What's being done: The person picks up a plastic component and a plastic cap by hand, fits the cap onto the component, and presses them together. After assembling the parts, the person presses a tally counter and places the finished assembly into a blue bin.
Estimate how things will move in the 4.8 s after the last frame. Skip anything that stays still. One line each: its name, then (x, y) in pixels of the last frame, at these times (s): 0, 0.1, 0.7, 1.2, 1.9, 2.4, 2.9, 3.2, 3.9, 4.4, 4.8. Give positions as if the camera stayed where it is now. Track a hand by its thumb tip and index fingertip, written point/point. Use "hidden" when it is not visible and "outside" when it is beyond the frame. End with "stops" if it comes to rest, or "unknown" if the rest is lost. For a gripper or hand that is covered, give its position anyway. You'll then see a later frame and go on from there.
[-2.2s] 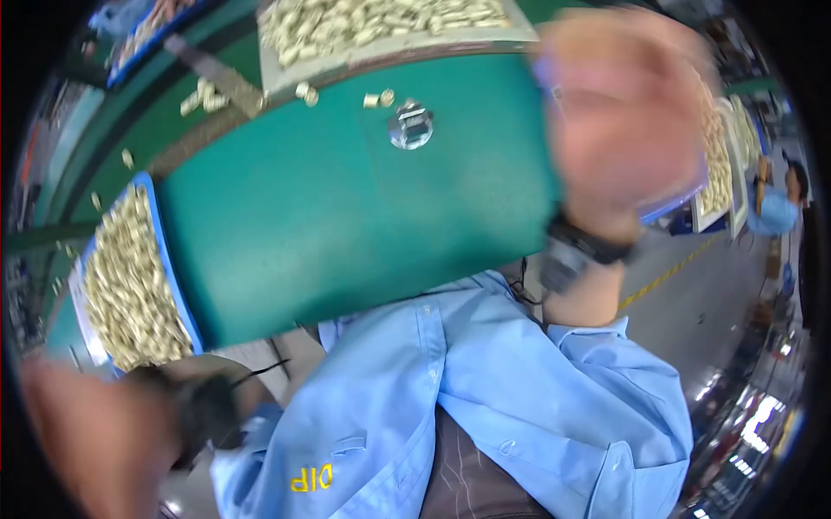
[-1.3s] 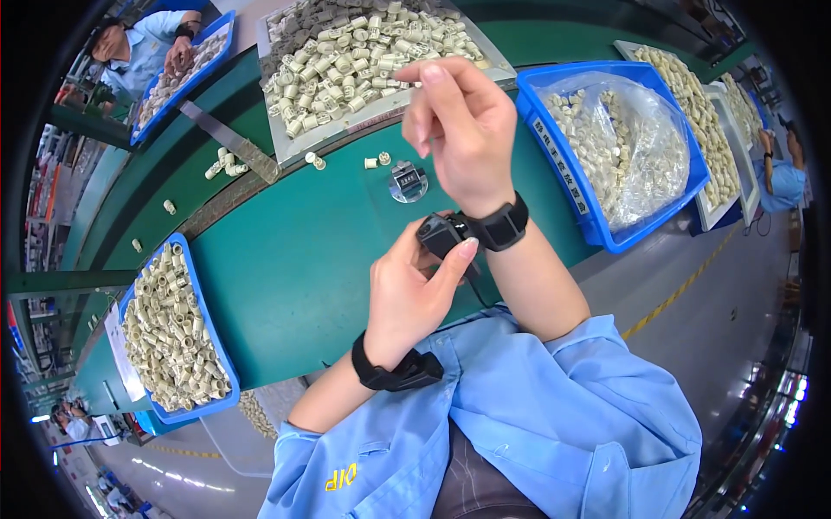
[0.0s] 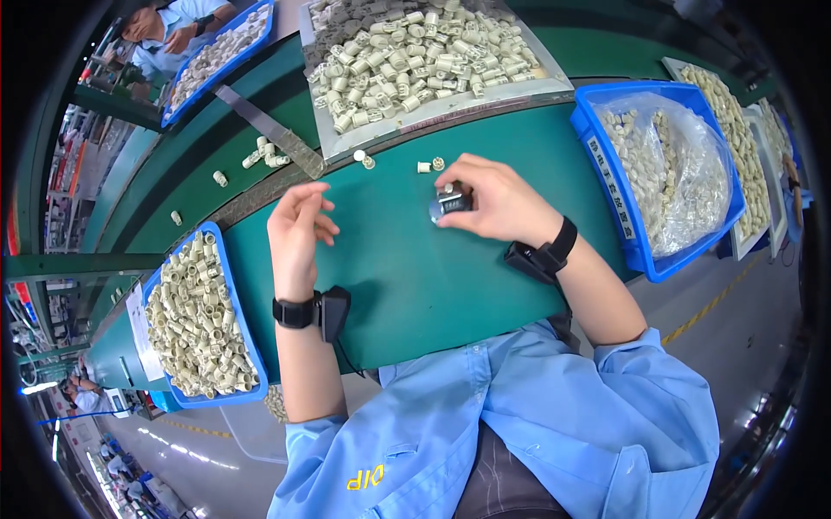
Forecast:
metal tally counter: (451, 204) (437, 216) stops
cream plastic cap: (439, 163) (439, 163) (438, 164) (440, 178) (421, 216) (415, 224) (418, 222) (410, 220) hidden hidden (385, 230)
cream plastic cap: (423, 167) (423, 167) (423, 167) (423, 167) (423, 167) (423, 167) (423, 167) (423, 167) (425, 166) (442, 152) (433, 198)
cream cylindrical plastic socket: hidden hidden hidden (378, 214) (400, 225) (400, 227) (406, 223) (399, 221) hidden hidden (377, 232)
left hand: (315, 195)/(323, 187) (302, 179)/(308, 172) (253, 162)/(248, 152) (408, 207)/(398, 199) (414, 226)/(396, 212) (409, 226)/(387, 215) (398, 220)/(395, 213) (395, 218)/(389, 207) (308, 172)/(303, 170) (256, 157)/(248, 157) (414, 214)/(409, 199)
right hand: (450, 222)/(440, 186) (440, 231)/(430, 197) (444, 173)/(433, 152) (440, 186)/(429, 173) (433, 227)/(421, 194) (426, 235)/(421, 206) (432, 232)/(431, 210) (424, 216)/(425, 195) (426, 171)/(427, 166) (442, 159)/(431, 149) (439, 210)/(426, 186)

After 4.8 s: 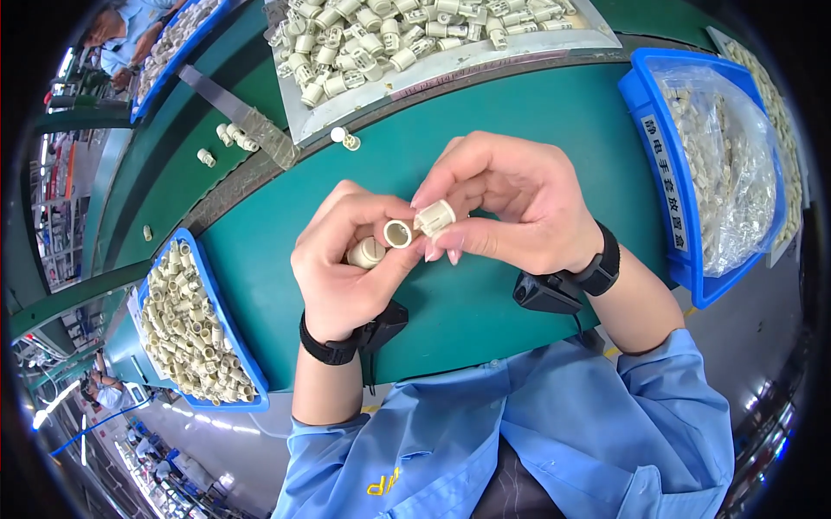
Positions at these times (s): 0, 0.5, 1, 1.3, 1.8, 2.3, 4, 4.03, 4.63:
cream plastic cap: (371, 249) (355, 260) (348, 252) (353, 251) (354, 250) (347, 251) hidden hidden hidden
cream plastic cap: (435, 218) (421, 233) (416, 229) (412, 235) (414, 227) (397, 245) hidden hidden hidden
cream plastic cap: (339, 134) (339, 134) (339, 134) (339, 134) (339, 134) (339, 134) (428, 145) (436, 143) (466, 145)
cream cylindrical plastic socket: (361, 254) (349, 264) (344, 259) (347, 259) (350, 259) (344, 260) hidden hidden hidden
cream cylindrical plastic socket: (397, 234) (392, 242) (389, 232) (387, 236) (392, 232) (380, 244) hidden hidden hidden
left hand: (412, 223)/(403, 204) (417, 242)/(390, 212) (403, 239)/(381, 202) (401, 241)/(394, 212) (407, 234)/(393, 213) (381, 255)/(392, 221) (227, 167)/(229, 160) (222, 165)/(221, 160) (254, 147)/(241, 160)
right hand: (446, 234)/(425, 196) (443, 249)/(429, 220) (440, 249)/(430, 218) (438, 243)/(428, 221) (435, 240)/(429, 214) (432, 210)/(429, 192) (439, 159)/(432, 147) (445, 160)/(439, 149) (460, 158)/(464, 153)

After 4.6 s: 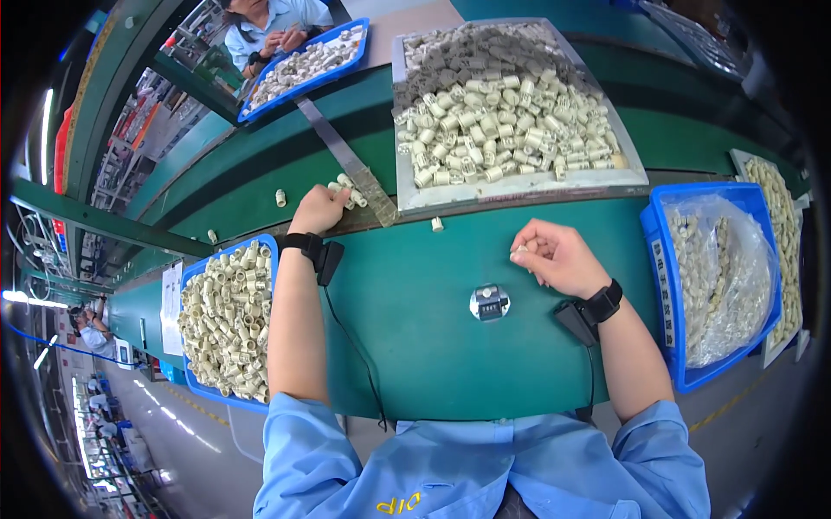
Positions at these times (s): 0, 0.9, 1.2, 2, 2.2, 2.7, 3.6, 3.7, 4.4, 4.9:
cream plastic cap: (522, 249) (516, 276) (505, 283) (502, 285) (499, 281) (504, 285) (497, 286) (495, 288) (455, 278) (382, 283)
cream cylindrical plastic socket: (335, 188) (465, 290) (467, 296) (467, 301) (468, 303) (461, 296) (474, 302) (474, 303) (434, 288) (381, 277)
left hand: (350, 199)/(333, 205) (483, 301)/(475, 279) (479, 305)/(472, 280) (472, 300)/(468, 279) (473, 300)/(469, 279) (468, 296)/(464, 277) (477, 302)/(479, 281) (478, 303)/(480, 282) (447, 287)/(444, 266) (363, 232)/(377, 259)
right hand: (515, 258)/(519, 255) (502, 299)/(494, 280) (499, 310)/(495, 278) (501, 310)/(496, 284) (500, 320)/(498, 295) (499, 315)/(496, 285) (495, 307)/(499, 292) (494, 306)/(497, 295) (481, 292)/(483, 286) (482, 255)/(479, 248)

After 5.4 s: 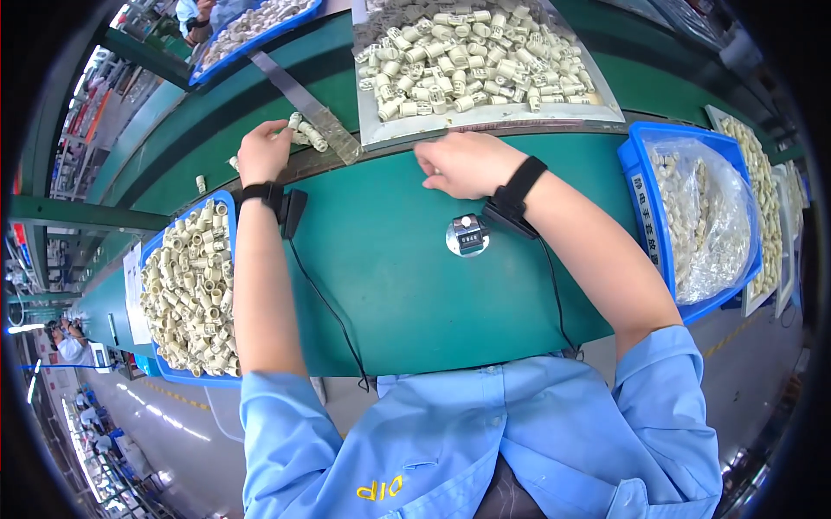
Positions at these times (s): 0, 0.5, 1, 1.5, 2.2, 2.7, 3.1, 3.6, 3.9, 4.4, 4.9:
cream plastic cap: (447, 164) (491, 176) (491, 200) (481, 228) (480, 223) (477, 231) (470, 228) (446, 244) (387, 235) (342, 187) hidden
cream cylindrical plastic socket: (295, 121) (278, 104) (439, 219) (436, 235) (452, 239) (445, 248) (445, 243) (425, 249) (377, 228) (337, 184) hidden
left hand: (289, 125)/(281, 123) (283, 102)/(276, 119) (448, 229)/(443, 208) (470, 256)/(442, 218) (462, 249)/(445, 213) (457, 260)/(452, 230) (453, 253)/(452, 222) (439, 265)/(432, 233) (364, 243)/(385, 232) (316, 154)/(335, 169) (278, 117)/(275, 145)
right hand: (434, 179)/(431, 164) (483, 187)/(486, 173) (485, 217)/(478, 194) (480, 257)/(474, 229) (485, 252)/(486, 217) (482, 256)/(485, 224) (475, 254)/(477, 225) (487, 230)/(483, 212) (459, 213)/(462, 213) (472, 191)/(468, 192) (505, 183)/(499, 176)

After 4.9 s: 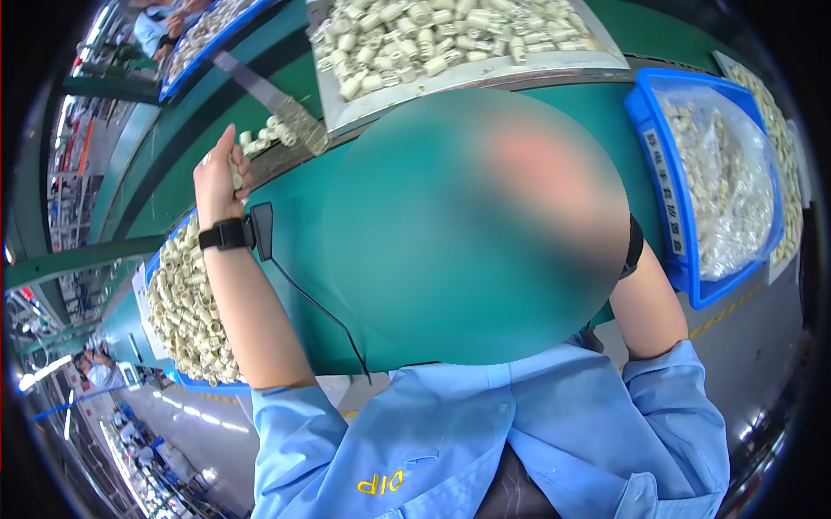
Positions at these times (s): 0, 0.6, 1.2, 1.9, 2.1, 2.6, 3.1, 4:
handful of cream plastic caps: hidden hidden hidden hidden hidden (713, 171) (723, 167) (576, 87)
left hand: (232, 126)/(235, 155) (299, 160)/(301, 199) (320, 162)/(320, 204) (344, 162)/(336, 200) (348, 161)/(338, 199) (319, 172)/(314, 209) (313, 169)/(309, 209) (321, 171)/(315, 211)
right hand: (480, 157)/(473, 149) (721, 167)/(714, 146) (717, 211)/(713, 151) (718, 174)/(708, 141) (719, 173)/(711, 143) (711, 194)/(708, 157) (717, 184)/(715, 162) (569, 117)/(564, 97)

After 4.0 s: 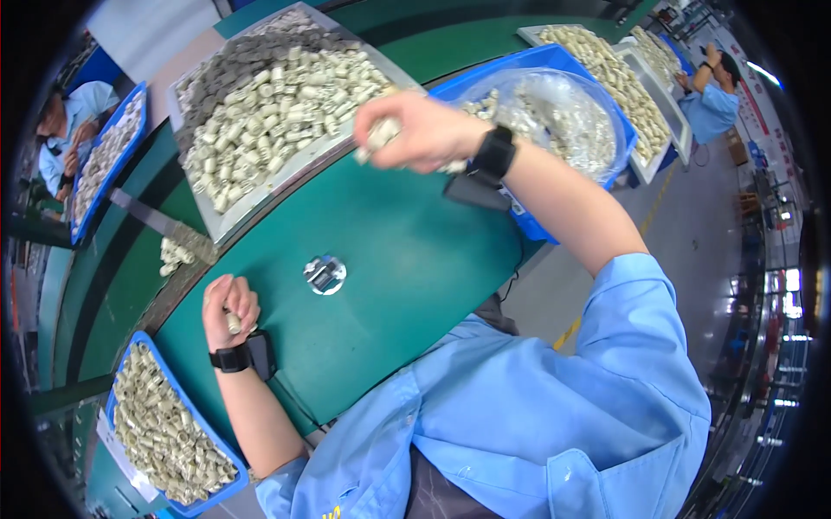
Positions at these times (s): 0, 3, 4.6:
handful of cream plastic caps: (379, 136) (299, 227) (299, 227)
left hand: (223, 274)/(229, 308) (240, 280)/(242, 313) (240, 278)/(243, 312)
right hand: (379, 162)/(370, 149) (490, 149)/(464, 122) (496, 133)/(496, 126)

